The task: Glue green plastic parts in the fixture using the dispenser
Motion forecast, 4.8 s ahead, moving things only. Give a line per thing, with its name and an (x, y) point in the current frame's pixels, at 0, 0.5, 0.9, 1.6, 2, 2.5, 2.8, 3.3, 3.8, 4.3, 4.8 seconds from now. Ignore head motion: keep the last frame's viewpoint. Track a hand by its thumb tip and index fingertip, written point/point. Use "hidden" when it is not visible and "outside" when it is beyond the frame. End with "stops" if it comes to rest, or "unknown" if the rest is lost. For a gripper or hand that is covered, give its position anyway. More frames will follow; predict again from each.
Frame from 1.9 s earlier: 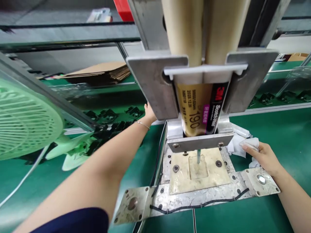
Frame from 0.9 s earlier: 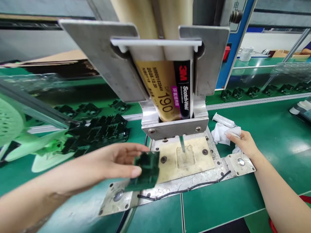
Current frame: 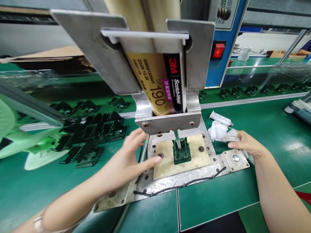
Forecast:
left hand: (156, 156)/(151, 133) (126, 177)/(132, 168) (138, 143)/(136, 147) (143, 146)/(141, 149) (143, 146)/(141, 150) (144, 146)/(141, 150) (143, 146)/(140, 150) (144, 146)/(140, 150) (143, 146)/(140, 150) (144, 146)/(141, 150) (149, 149)/(147, 143)
right hand: (226, 148)/(227, 143) (230, 160)/(230, 150) (220, 143)/(219, 138) (221, 136)/(221, 135) stops

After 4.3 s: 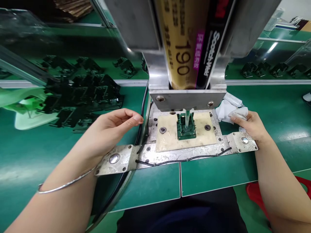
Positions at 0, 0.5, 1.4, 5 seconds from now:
green plastic part: (186, 127) (186, 127) (166, 193) hidden
white wiping cloth: (239, 114) (239, 114) (247, 117) (248, 109)
left hand: (144, 116)/(140, 121) (150, 121)/(146, 114) (171, 156)/(188, 174) unknown
right hand: (229, 117)/(230, 116) (229, 117)/(229, 117) (237, 124)/(231, 126) (239, 107)/(237, 111)

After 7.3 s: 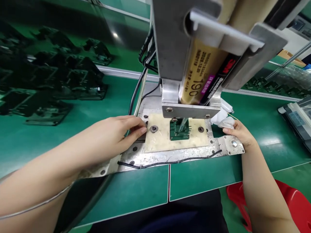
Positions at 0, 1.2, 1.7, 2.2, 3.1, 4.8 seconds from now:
right hand: (221, 130)/(222, 128) (221, 129)/(226, 129) (219, 128)/(217, 123) (220, 130)/(217, 126) (221, 130)/(225, 129) (217, 132)/(216, 133)

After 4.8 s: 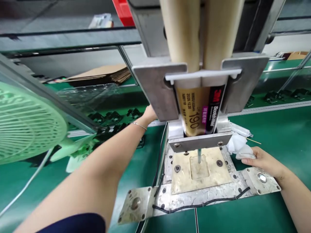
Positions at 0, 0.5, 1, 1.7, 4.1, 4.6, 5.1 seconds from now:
right hand: (239, 161)/(240, 162) (239, 162)/(241, 163) (239, 161)/(239, 161) (239, 161)/(238, 159) (241, 164)/(236, 152) (239, 163)/(236, 153) (245, 164)/(242, 159)

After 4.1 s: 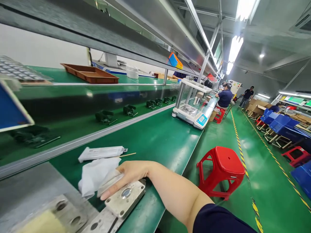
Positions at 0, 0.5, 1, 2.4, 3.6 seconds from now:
white wiping cloth: (110, 181) (110, 183) (116, 182) (117, 182) (139, 204)
right hand: (106, 208)/(101, 195) (102, 210)/(103, 196) (108, 205)/(115, 195) (107, 203)/(120, 191) (114, 214)/(120, 200)

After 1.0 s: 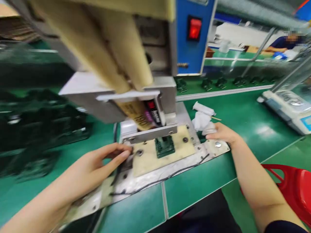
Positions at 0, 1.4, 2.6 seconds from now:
green plastic part: (164, 146) (164, 146) (158, 187)
white wiping cloth: (209, 129) (211, 129) (229, 154)
right hand: (206, 139)/(205, 136) (206, 138)/(208, 136) (212, 147)/(215, 141)

